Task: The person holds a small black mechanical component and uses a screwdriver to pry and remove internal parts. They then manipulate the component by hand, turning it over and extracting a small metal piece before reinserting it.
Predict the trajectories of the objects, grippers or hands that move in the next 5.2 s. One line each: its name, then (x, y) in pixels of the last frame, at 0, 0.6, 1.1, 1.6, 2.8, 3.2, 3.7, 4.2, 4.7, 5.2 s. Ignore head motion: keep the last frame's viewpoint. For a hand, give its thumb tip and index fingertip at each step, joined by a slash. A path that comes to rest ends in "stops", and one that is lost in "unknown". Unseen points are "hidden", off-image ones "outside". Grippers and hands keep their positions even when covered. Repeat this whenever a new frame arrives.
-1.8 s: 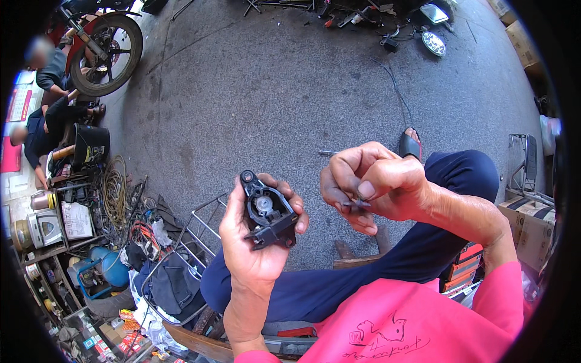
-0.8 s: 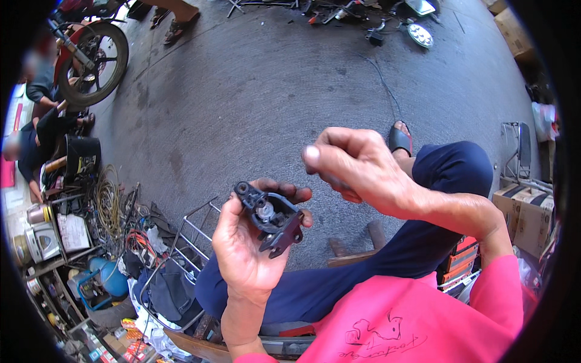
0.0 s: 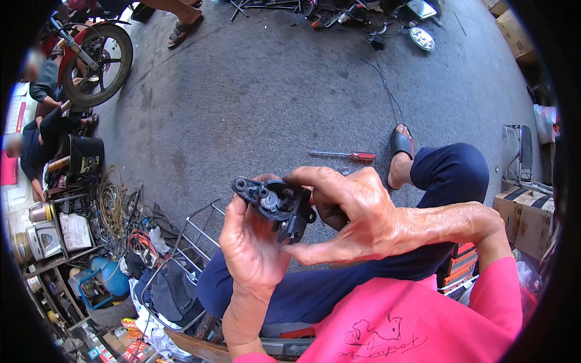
black plastic lock housing: (277, 208) (277, 202) (280, 210) (282, 208) (292, 188) (285, 193) stops
left hand: (227, 195)/(261, 179) (233, 201)/(249, 185) (230, 207)/(254, 188) (254, 203)/(272, 191) (270, 195)/(276, 177) (262, 208)/(268, 175) (267, 202)/(277, 178) (266, 201)/(274, 177) (252, 207)/(260, 173) (251, 214)/(258, 176)
right hand: (297, 248)/(288, 174) (305, 245)/(295, 173) (306, 252)/(296, 181) (304, 213)/(299, 198) (312, 184)/(308, 179) (306, 195)/(303, 184) (305, 205)/(301, 194) (305, 210)/(299, 198) (313, 218)/(295, 198) (321, 227)/(303, 204)

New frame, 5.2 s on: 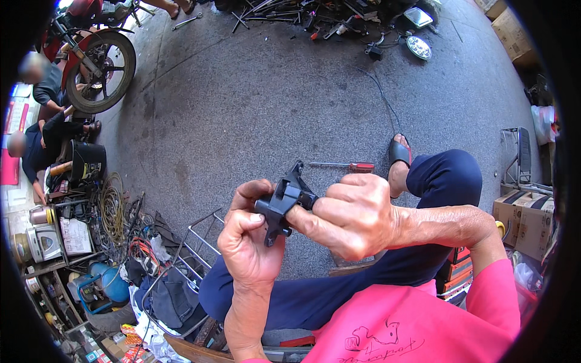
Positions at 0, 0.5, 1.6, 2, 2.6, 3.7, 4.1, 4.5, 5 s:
black plastic lock housing: (284, 201) (279, 202) (290, 190) (283, 197) (282, 206) (285, 232) (282, 234) (281, 234) (288, 240)
small silver slotted cam plate: hidden hidden hidden hidden (288, 193) (310, 184) (311, 193) (306, 197) hidden
left hand: (253, 221)/(260, 185) (247, 231)/(251, 188) (267, 202)/(272, 171) (265, 199)/(276, 172) (239, 197)/(265, 185) (244, 207)/(273, 201) (244, 201)/(276, 209) (241, 202)/(271, 210) (248, 197)/(287, 217)
right hand: (320, 234)/(303, 211) (317, 229)/(292, 212) (312, 213)/(303, 196) (307, 204)/(305, 194) (297, 187)/(299, 199) (317, 183)/(321, 185) (319, 194)/(310, 189) (321, 199)/(309, 192) (325, 193)/(321, 203)

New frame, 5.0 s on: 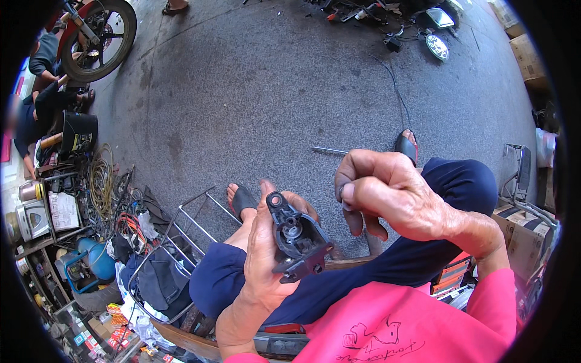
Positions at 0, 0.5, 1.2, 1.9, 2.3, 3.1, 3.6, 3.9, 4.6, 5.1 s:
black plastic lock housing: (298, 239) (286, 228) (291, 225) (290, 226) (284, 226) (283, 228) (287, 233) (284, 229) (287, 216) (288, 216)
left hand: (255, 186)/(298, 212) (243, 187)/(280, 203) (250, 189)/(277, 201) (240, 187)/(275, 196) (237, 203)/(252, 181) (243, 213)/(246, 184) (245, 223)/(263, 200) (243, 217)/(255, 190) (245, 214)/(261, 193) (248, 214)/(261, 193)
right hand: (350, 192)/(340, 201) (331, 207)/(327, 214) (331, 254)/(325, 220) (325, 252)/(325, 223) (327, 246)/(322, 213) (328, 246)/(323, 210) (328, 255)/(321, 216) (328, 252)/(323, 214) (326, 240)/(323, 207) (323, 246)/(332, 217)

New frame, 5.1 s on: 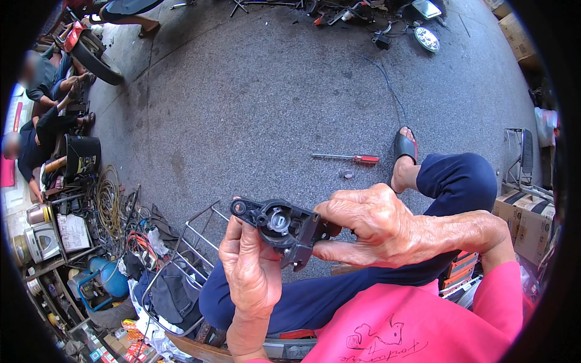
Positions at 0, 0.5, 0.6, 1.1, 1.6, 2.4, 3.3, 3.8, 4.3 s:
black plastic lock housing: (282, 229) (282, 228) (282, 228) (281, 236) (294, 234) (297, 218) (289, 215) (288, 239) (287, 241)
left hand: (244, 230)/(256, 209) (238, 226)/(257, 207) (238, 226)/(257, 207) (240, 210)/(272, 213) (253, 210)/(282, 207) (257, 207)/(287, 202) (255, 203)/(283, 199) (251, 219)/(282, 204) (243, 218)/(272, 203)
right hand: (318, 255)/(325, 226) (318, 249)/(320, 221) (322, 245)/(317, 219) (321, 272)/(319, 238) (312, 230)/(323, 217) (316, 208)/(322, 195) (319, 211)/(319, 201) (326, 211)/(302, 190) (324, 210)/(302, 190)

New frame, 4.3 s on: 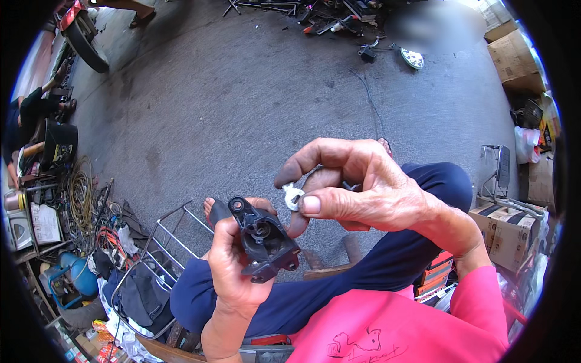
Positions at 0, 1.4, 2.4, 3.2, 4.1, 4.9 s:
black plastic lock housing: (264, 240) (284, 231) (279, 239) (281, 227) (274, 219) (266, 189)
left hand: (220, 214)/(250, 200) (257, 214)/(273, 201) (243, 217)/(261, 206) (253, 214)/(273, 204) (246, 216)/(266, 200) (238, 201)/(232, 179)
right hand: (309, 203)/(285, 184) (324, 251)/(304, 229) (318, 232)/(314, 214) (304, 224)/(314, 210) (303, 226)/(293, 215) (291, 189)/(281, 174)

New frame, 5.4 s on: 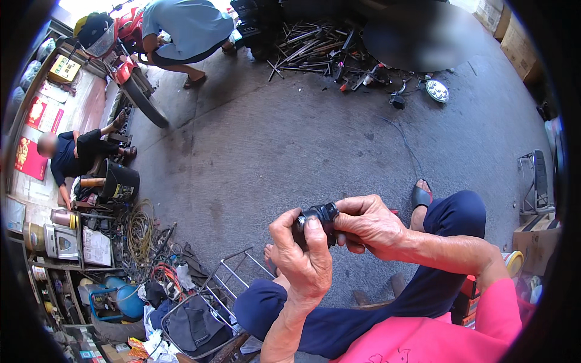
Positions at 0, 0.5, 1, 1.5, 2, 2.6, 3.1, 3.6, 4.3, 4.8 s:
black plastic lock housing: (316, 223) (320, 228) (321, 227) (292, 241) (299, 246) (300, 243) (309, 235) (316, 231) (307, 231) (311, 230)
left hand: (309, 222)/(299, 214) (320, 230)/(299, 222) (322, 228)/(304, 226) (257, 229)/(276, 222) (270, 225)/(299, 218) (278, 233)/(293, 226) (263, 223)/(302, 219) (287, 226)/(311, 222) (280, 233)/(298, 221) (281, 234)/(300, 222)
right hand: (329, 215)/(319, 218) (328, 221)/(318, 228) (320, 229)/(314, 238) (321, 223)/(314, 221) (327, 215)/(324, 223) (318, 230)/(318, 243) (326, 254)/(328, 238) (325, 237)/(327, 217) (324, 252)/(317, 232) (323, 248)/(319, 239)

